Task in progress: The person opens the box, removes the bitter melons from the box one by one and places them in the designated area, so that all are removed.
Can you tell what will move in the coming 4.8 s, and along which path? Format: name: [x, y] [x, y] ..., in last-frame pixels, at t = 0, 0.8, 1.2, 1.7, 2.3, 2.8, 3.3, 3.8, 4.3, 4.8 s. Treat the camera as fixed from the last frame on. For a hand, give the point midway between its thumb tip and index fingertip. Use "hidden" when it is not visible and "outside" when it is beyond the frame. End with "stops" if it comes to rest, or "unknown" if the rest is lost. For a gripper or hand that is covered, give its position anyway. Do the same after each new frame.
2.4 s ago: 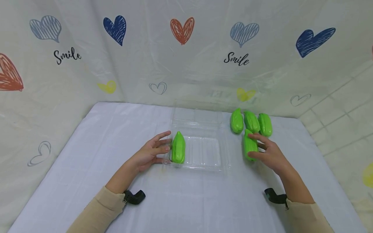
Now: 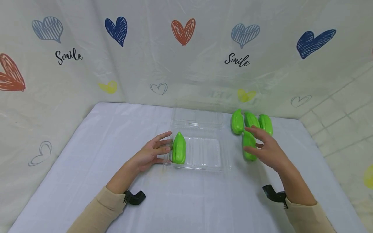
right hand: [249, 138] [229, 138] [222, 138] [216, 137] [203, 139] [196, 140] [188, 144] [184, 144] [180, 146] [179, 147]

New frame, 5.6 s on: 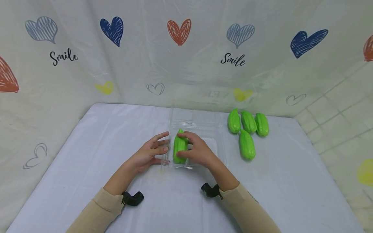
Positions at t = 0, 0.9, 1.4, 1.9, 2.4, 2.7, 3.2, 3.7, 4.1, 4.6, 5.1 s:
green bitter melon: [180, 148] [190, 144] [196, 143] [207, 141] [220, 141] [229, 141] [240, 141] [248, 143] [256, 143] [264, 144] [265, 145]
right hand: [181, 145] [191, 141] [199, 140] [210, 139] [223, 138] [233, 137] [245, 137] [254, 138] [262, 138] [270, 139] [270, 141]

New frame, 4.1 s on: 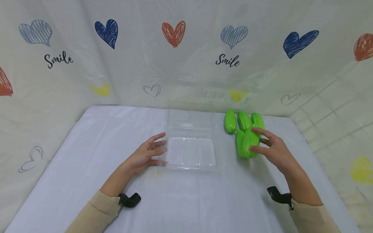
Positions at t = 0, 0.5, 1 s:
green bitter melon: [251, 142] [259, 143] [260, 144]
right hand: [257, 137] [264, 138] [264, 140]

